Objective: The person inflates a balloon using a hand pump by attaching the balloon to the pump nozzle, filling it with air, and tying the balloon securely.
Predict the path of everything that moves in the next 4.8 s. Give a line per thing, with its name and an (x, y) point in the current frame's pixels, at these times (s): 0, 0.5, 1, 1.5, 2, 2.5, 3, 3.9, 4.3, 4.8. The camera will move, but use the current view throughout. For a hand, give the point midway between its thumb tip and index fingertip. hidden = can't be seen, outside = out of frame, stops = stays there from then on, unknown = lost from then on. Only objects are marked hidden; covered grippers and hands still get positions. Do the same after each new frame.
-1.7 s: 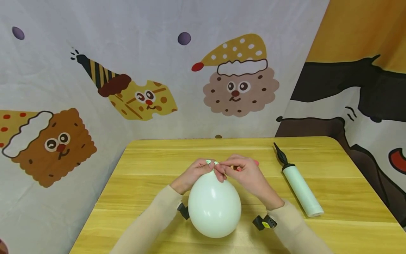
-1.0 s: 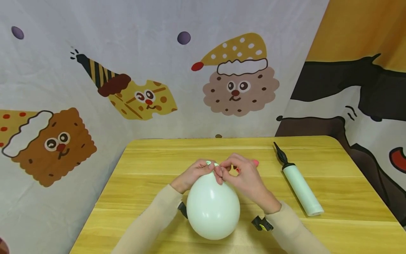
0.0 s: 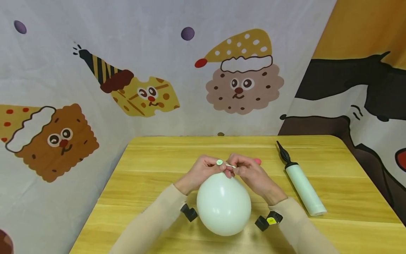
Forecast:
pale green inflated balloon: (223, 204) (228, 201) (232, 198) (229, 199) (219, 204) (227, 199) (230, 196) (227, 194) (225, 182) (225, 182)
left hand: (230, 171) (230, 164) (231, 163) (228, 163) (231, 169) (227, 179) (230, 173) (227, 168) (223, 160) (220, 158)
right hand: (233, 173) (235, 173) (239, 166) (239, 165) (236, 167) (234, 168) (236, 166) (233, 168) (234, 168) (230, 165)

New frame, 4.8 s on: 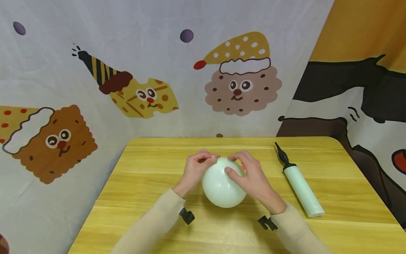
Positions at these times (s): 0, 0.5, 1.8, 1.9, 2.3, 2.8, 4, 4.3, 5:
pale green inflated balloon: (224, 183) (221, 174) (215, 166) (215, 166) (184, 155) (154, 152) (143, 140) stops
pink balloon: (245, 165) (245, 165) (245, 165) (245, 165) (245, 165) (245, 165) (245, 165) (245, 165) (253, 162)
left hand: (219, 159) (205, 153) (203, 159) (202, 159) (179, 150) (151, 142) (203, 150) (229, 159) (246, 168)
right hand: (229, 165) (233, 170) (230, 166) (229, 166) (241, 164) (249, 162) (266, 168) (278, 170) (298, 174)

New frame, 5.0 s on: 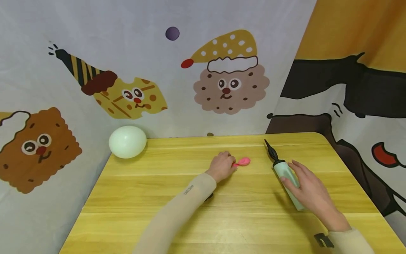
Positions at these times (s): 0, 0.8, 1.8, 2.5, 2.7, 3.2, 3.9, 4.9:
pink balloon: (242, 162) (227, 159) (197, 163) (195, 159) stops
mint green hand pump with black nozzle: (287, 178) (287, 178) (279, 180) (265, 179) (259, 183) (244, 190) (234, 192) (232, 190)
left hand: (237, 166) (229, 156) (201, 156) (197, 154) (196, 153) (197, 151) (199, 151) (208, 154)
right hand: (286, 171) (288, 171) (289, 183) (274, 177) (266, 180) (253, 189) (244, 190) (238, 189)

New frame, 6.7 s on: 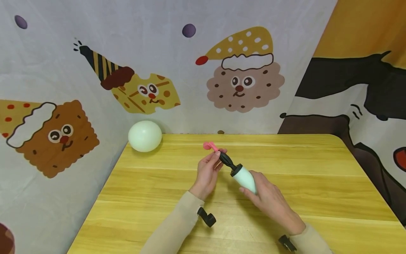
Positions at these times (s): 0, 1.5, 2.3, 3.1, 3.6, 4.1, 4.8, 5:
pink balloon: (209, 146) (211, 144) (202, 142) (200, 145) (199, 143) (184, 130) (177, 132) (186, 133)
mint green hand pump with black nozzle: (246, 179) (246, 176) (240, 179) (236, 180) (234, 183) (226, 182) (226, 185) (224, 178)
left hand: (223, 151) (217, 151) (211, 143) (211, 147) (208, 143) (197, 143) (192, 142) (200, 145)
right hand: (246, 181) (247, 179) (240, 181) (234, 183) (232, 183) (228, 189) (231, 194) (226, 185)

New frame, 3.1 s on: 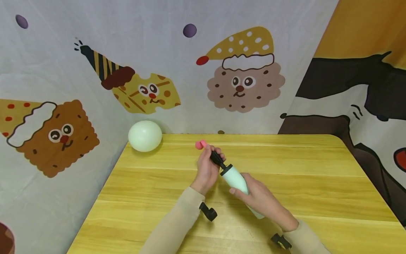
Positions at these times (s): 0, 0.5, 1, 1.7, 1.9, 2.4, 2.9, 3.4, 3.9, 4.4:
pink balloon: (200, 145) (200, 143) (184, 130) (178, 132) (186, 133) (161, 129) (176, 132) (180, 131) (169, 130) (183, 132)
mint green hand pump with black nozzle: (236, 181) (235, 183) (226, 182) (227, 185) (224, 178) (224, 185) (223, 183) (222, 179) (227, 188) (220, 180)
left hand: (212, 147) (209, 143) (197, 143) (192, 142) (201, 145) (180, 138) (193, 144) (195, 143) (185, 141) (199, 147)
right hand: (234, 183) (232, 183) (228, 189) (231, 194) (226, 185) (233, 194) (227, 190) (225, 188) (234, 197) (223, 186)

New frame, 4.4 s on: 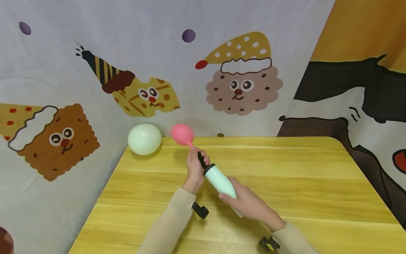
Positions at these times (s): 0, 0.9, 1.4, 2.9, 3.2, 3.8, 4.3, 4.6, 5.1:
pink balloon: (183, 135) (164, 133) (179, 137) (177, 134) (171, 132) (164, 132) (176, 136) (180, 137) (164, 129)
mint green hand pump with black nozzle: (219, 182) (221, 190) (218, 182) (218, 181) (220, 183) (222, 190) (219, 185) (219, 183) (226, 187)
left hand: (198, 149) (183, 144) (195, 150) (194, 149) (189, 144) (180, 143) (194, 150) (195, 151) (183, 141)
right hand: (222, 188) (229, 199) (221, 189) (221, 188) (226, 191) (230, 199) (223, 192) (221, 189) (235, 198)

